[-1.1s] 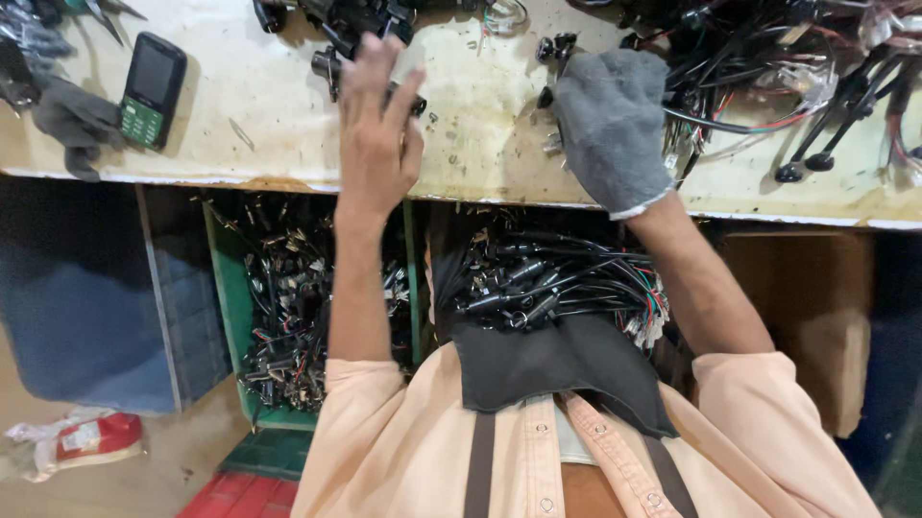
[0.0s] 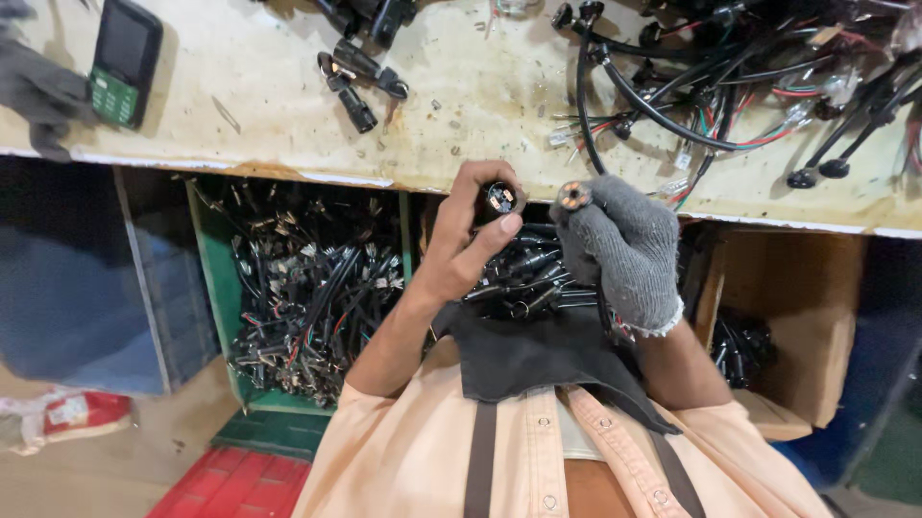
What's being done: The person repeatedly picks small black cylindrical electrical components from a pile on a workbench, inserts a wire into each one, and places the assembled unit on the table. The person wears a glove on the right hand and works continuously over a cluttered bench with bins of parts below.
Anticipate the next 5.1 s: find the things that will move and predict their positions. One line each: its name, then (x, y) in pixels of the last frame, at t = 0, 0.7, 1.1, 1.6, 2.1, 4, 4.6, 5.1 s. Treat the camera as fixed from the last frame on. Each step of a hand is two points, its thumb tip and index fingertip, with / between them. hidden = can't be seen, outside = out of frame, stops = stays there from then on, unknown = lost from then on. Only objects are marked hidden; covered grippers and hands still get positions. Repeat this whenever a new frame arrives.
black cylindrical key switch: (498, 197) (543, 242) (528, 285) (512, 330) stops
black cylindrical key switch: (354, 107) (354, 107) (354, 107) (354, 107) (361, 157) hidden hidden hidden
black cylindrical key switch: (359, 62) (359, 62) (359, 62) (359, 62) (359, 62) (377, 56) (525, 221) (547, 258)
black cable with round contact cap: (599, 288) (728, 280) (655, 299) (575, 319) stops
black cable with round contact cap: (582, 98) (582, 98) (582, 98) (605, 151) (716, 217) hidden hidden hidden
black cable with round contact cap: (648, 109) (648, 109) (648, 109) (648, 109) (648, 109) hidden (699, 264) (720, 278)
left hand: (513, 223)/(511, 185) (556, 263)/(563, 217) (557, 323)/(569, 292) (401, 149)/(370, 117) (409, 152)/(351, 135) (399, 52)/(344, 26) (536, 241)/(536, 198) (558, 282)/(562, 238)
right hand: (578, 207)/(567, 210) (573, 272)/(587, 260) (573, 318)/(568, 300) (585, 44)/(583, 19) (732, 223)/(689, 228) unknown

